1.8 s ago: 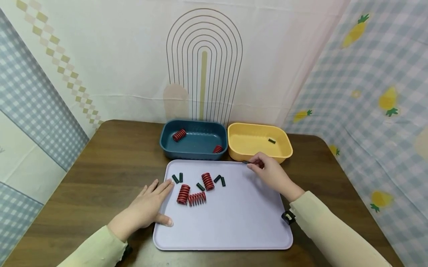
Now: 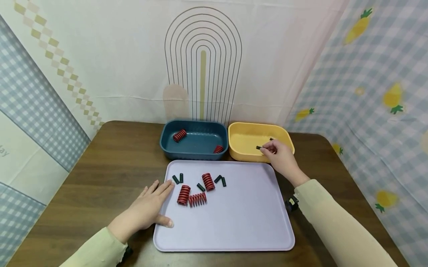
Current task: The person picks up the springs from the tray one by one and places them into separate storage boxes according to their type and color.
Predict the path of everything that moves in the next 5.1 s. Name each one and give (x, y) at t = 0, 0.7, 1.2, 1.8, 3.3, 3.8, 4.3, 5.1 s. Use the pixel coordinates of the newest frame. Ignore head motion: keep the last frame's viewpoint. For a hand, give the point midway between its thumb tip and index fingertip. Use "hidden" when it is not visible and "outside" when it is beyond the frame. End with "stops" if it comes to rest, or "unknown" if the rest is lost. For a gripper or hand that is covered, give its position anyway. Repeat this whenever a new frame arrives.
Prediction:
small green spring: (259, 148) (253, 138) stops
small green spring: (224, 182) (224, 182) (224, 182) (224, 182) (233, 169) (249, 154) (261, 147) (266, 147)
right hand: (263, 149) (259, 150) (243, 160) (227, 181) (234, 171) (250, 157) (262, 149) (266, 147)

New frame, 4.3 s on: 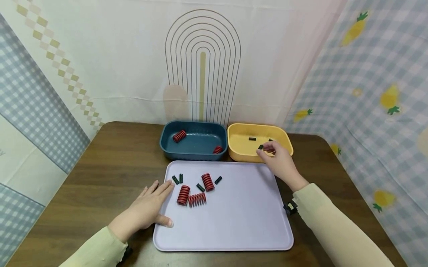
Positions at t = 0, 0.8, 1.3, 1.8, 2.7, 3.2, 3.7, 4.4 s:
right hand: (261, 149) (265, 147) (267, 147) (248, 155) (224, 177) (222, 182) (221, 185) (226, 182)

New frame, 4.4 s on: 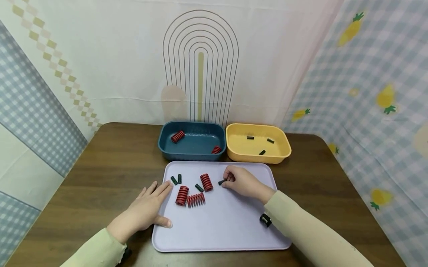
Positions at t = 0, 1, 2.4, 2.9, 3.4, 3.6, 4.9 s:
small green spring: (222, 182) (240, 162) (243, 138) stops
right hand: (225, 182) (242, 163) (256, 149) (241, 156) (217, 177) (213, 181) (208, 183)

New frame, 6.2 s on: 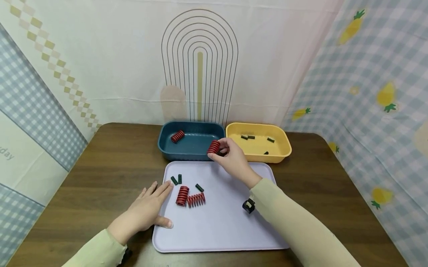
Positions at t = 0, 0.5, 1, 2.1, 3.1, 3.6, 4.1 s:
thick red spring: (214, 148) (209, 145) (209, 146) (191, 141) stops
right hand: (214, 149) (211, 145) (210, 145) (206, 154) (201, 187) (201, 188) (204, 185)

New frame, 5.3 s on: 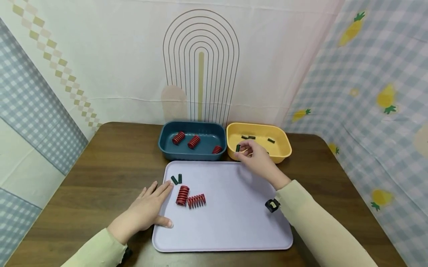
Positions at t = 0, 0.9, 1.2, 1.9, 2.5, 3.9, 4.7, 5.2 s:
small green spring: (238, 148) (257, 142) (250, 150) stops
red spring with open coils: (197, 200) (197, 200) (197, 200) (197, 200) (197, 200) (196, 200) (199, 199) (208, 182)
right hand: (238, 151) (257, 143) (258, 142) (238, 151) (216, 176) (200, 201) (200, 202) (209, 186)

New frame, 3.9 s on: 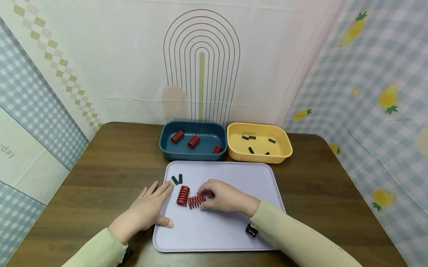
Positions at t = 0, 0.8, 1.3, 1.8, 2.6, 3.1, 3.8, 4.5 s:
red spring with open coils: (197, 200) (200, 200) (209, 182) (221, 153) (210, 145) (208, 151) stops
right hand: (200, 201) (200, 203) (210, 186) (218, 155) (209, 146) (209, 147) (210, 154) (206, 175)

